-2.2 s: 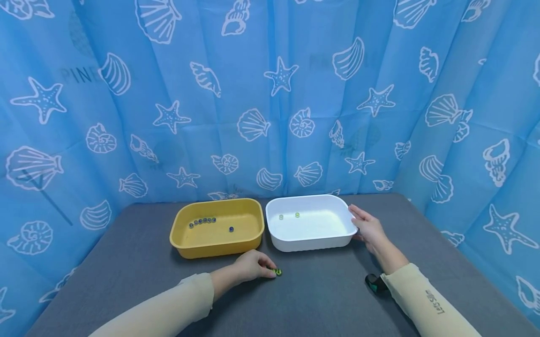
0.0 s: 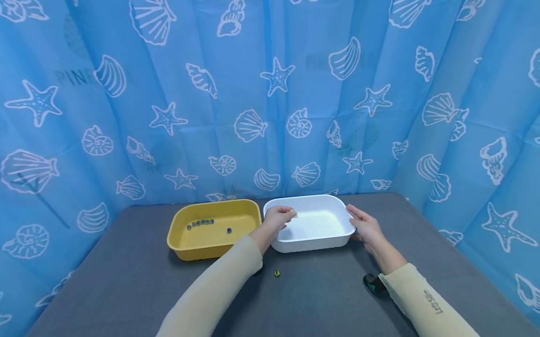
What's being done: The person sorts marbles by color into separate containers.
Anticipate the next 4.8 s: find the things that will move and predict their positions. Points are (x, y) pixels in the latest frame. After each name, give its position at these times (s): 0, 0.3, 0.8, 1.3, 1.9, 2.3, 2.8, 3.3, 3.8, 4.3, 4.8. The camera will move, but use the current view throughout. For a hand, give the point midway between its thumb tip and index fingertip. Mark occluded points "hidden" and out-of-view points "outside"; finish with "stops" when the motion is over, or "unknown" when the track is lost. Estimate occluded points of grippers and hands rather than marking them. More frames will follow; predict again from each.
left hand: (301, 213) (302, 218) (298, 224) (296, 201) (283, 213) (275, 228) (276, 258) (282, 273) stops

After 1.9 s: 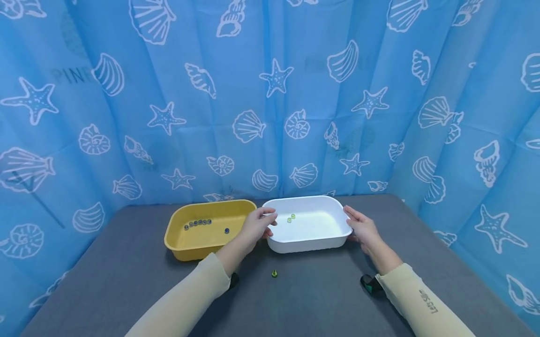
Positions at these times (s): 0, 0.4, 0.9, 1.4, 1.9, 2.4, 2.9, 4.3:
left hand: (281, 214) (273, 229) (274, 258) (280, 273) (282, 275) (282, 275) (282, 274) (289, 224)

